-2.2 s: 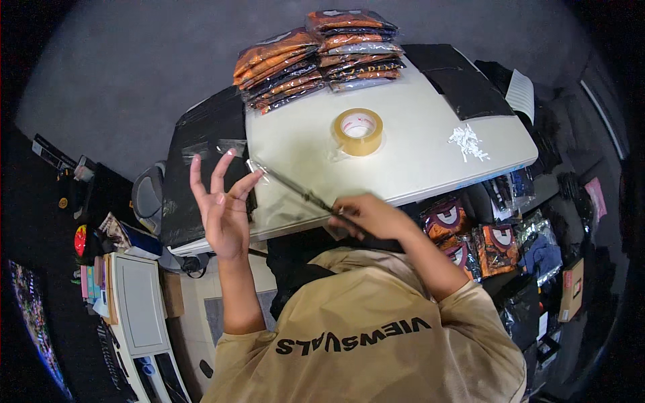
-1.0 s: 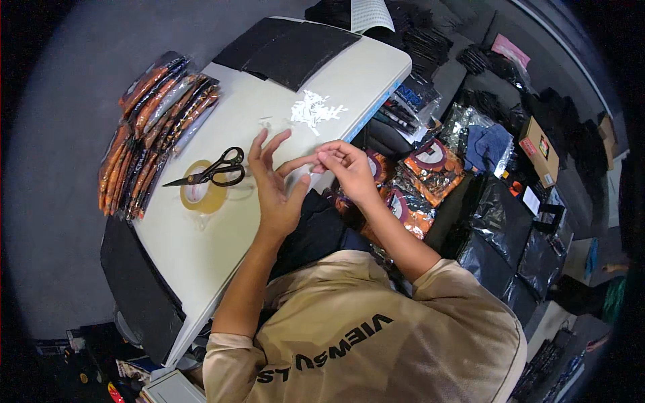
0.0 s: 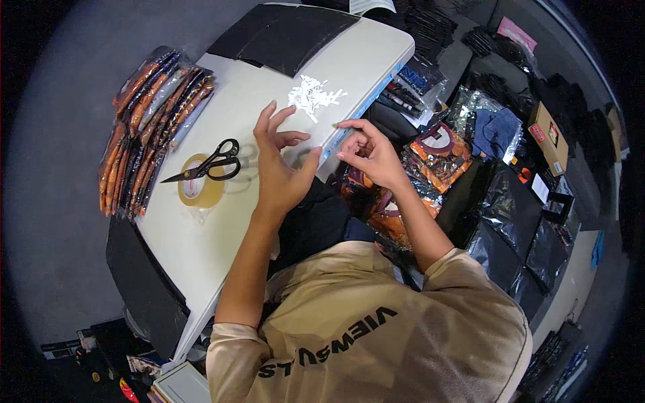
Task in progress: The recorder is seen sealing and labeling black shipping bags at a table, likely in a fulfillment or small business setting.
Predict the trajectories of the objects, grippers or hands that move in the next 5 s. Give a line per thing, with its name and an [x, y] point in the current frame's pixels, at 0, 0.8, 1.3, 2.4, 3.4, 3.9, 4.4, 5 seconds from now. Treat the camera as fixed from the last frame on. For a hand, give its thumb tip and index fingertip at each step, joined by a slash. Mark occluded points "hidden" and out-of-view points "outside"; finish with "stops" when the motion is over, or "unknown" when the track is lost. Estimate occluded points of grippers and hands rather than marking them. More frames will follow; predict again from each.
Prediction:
clear tape piece: [295, 106] [312, 108] hidden [306, 109] [350, 124] [350, 125] [351, 132] [347, 131]
clear tape piece: [274, 100] [305, 92] [327, 101] [281, 87] [325, 95] stops
left hand: [316, 151]/[273, 102] [324, 146]/[300, 95] [315, 147]/[322, 102] [301, 130]/[277, 91] [334, 129]/[320, 99] [337, 130]/[325, 99] stops
right hand: [338, 156]/[338, 126] [338, 151]/[350, 115] [327, 153]/[353, 121] [323, 156]/[337, 141] [360, 123]/[354, 119] [355, 124]/[350, 121] [364, 122]/[355, 124] [345, 135]/[353, 121]

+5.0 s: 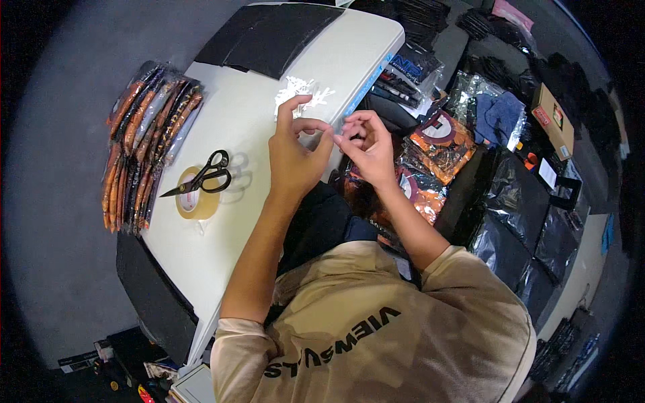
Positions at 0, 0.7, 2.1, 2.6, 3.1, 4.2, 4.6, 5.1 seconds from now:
clear tape piece: [313, 95] [319, 96] [328, 94] [316, 91] [321, 95] [319, 99] stops
left hand: [331, 131]/[308, 98] [333, 132]/[313, 98] [328, 124]/[320, 99] [320, 123]/[308, 95] [332, 125]/[313, 98] [331, 126]/[311, 103] [328, 124]/[308, 101] [324, 123]/[307, 99]
right hand: [337, 135]/[345, 120] [352, 123]/[339, 122] [343, 121]/[342, 118] [336, 130]/[334, 117] [346, 116]/[343, 115] [352, 114]/[347, 114] [339, 123]/[336, 120] [350, 116]/[349, 116]

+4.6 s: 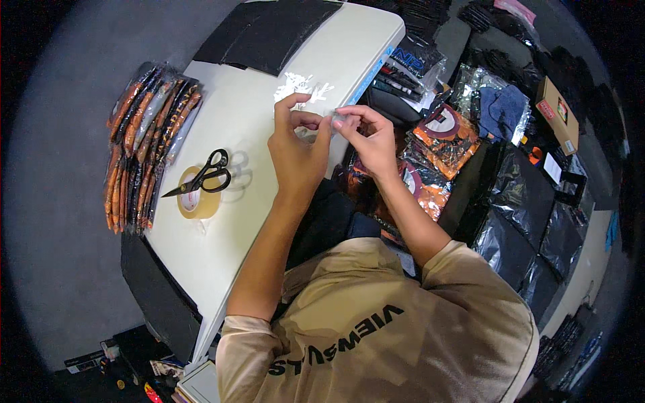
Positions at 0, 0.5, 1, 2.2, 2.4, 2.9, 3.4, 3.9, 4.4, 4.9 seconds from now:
clear tape piece: [313, 93] [314, 93] [316, 56] [313, 64] [317, 65] [328, 71] [328, 72] [327, 72] [325, 73] [321, 76]
left hand: [327, 120]/[306, 97] [323, 119]/[305, 95] [332, 113]/[310, 65] [327, 120]/[312, 72] [326, 122]/[313, 72] [319, 126]/[322, 77] [320, 125]/[324, 78] [320, 123]/[323, 77] [326, 118]/[322, 78] [326, 111]/[318, 79]
right hand: [339, 119]/[335, 115] [349, 112]/[349, 111] [346, 111]/[346, 107] [338, 127]/[337, 121] [337, 131]/[336, 124] [333, 137]/[336, 123] [332, 133]/[340, 123] [334, 122]/[344, 124] [332, 123]/[339, 127] [343, 115]/[339, 126]

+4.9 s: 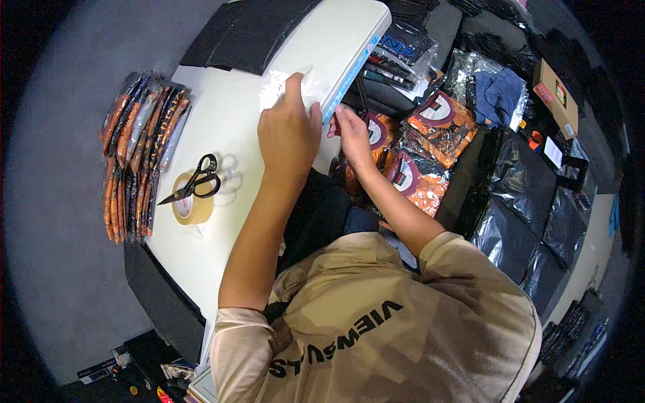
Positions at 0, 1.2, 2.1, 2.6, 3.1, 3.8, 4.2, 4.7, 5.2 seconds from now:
clear tape piece: [304, 72] [326, 107] [338, 102] [336, 100] [331, 101] [337, 93] [335, 95] hidden hidden
left hand: [313, 107]/[301, 75] [318, 109]/[321, 104] [320, 102]/[315, 87] [321, 96]/[316, 91] [320, 99]/[313, 96] [321, 97]/[315, 98] [329, 91]/[312, 90] [280, 110]/[272, 113] [197, 271]/[203, 279]
right hand: [332, 109]/[329, 121] [330, 110]/[330, 98] [339, 108]/[346, 95] [339, 107]/[344, 96] [335, 108]/[341, 97] [341, 90]/[355, 89] [332, 95]/[342, 93] [329, 115]/[338, 110] [334, 135]/[343, 139]

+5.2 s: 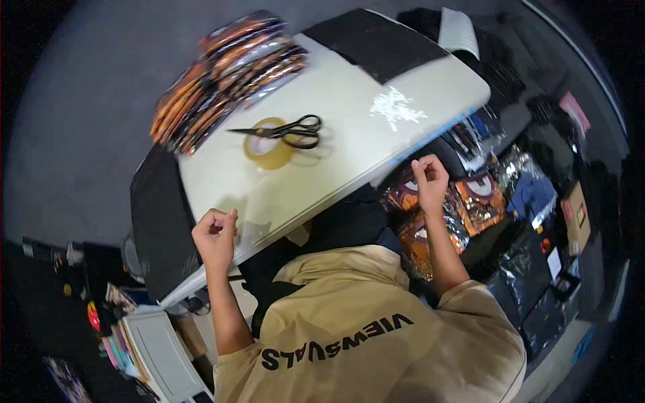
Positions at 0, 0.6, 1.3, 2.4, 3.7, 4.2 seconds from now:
left hand: [232, 211]/[232, 222] [254, 169]/[244, 157] [250, 181]/[250, 175] [263, 176]/[259, 169] [258, 179]/[256, 171] [255, 181]/[256, 172]
right hand: [412, 162]/[415, 169] [277, 184]/[280, 171] [274, 181]/[274, 159] [265, 177]/[271, 167] [269, 175]/[274, 172] [268, 179]/[264, 150]

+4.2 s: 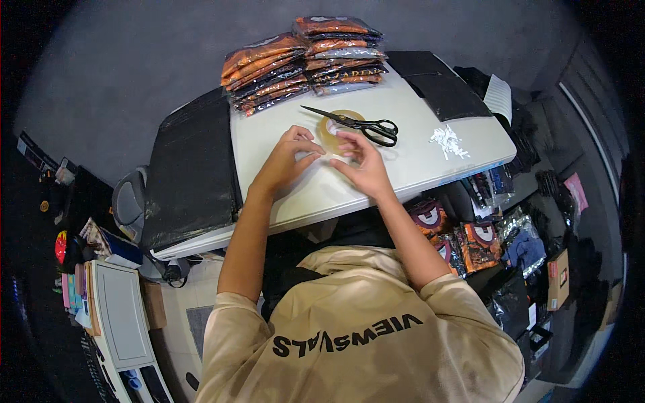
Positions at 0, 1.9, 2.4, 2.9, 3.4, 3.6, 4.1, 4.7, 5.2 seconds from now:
crumpled clear tape scrap: hidden hidden hidden [315, 179] [295, 187] [293, 188] [294, 194] [285, 190] hidden
left hand: [315, 160]/[319, 152] [314, 169]/[307, 129] [315, 175]/[306, 132] [304, 183]/[304, 183] [292, 188]/[290, 184] [287, 184]/[288, 186] [288, 183]/[287, 188] [277, 196]/[283, 185] [270, 186]/[267, 175]
right hand: [332, 161]/[338, 135] [344, 159]/[351, 159] [345, 160]/[354, 159] [317, 179]/[327, 179] [294, 191]/[298, 183] [296, 194]/[297, 182] [296, 200]/[298, 186] [293, 200]/[297, 175] [295, 175]/[293, 166]

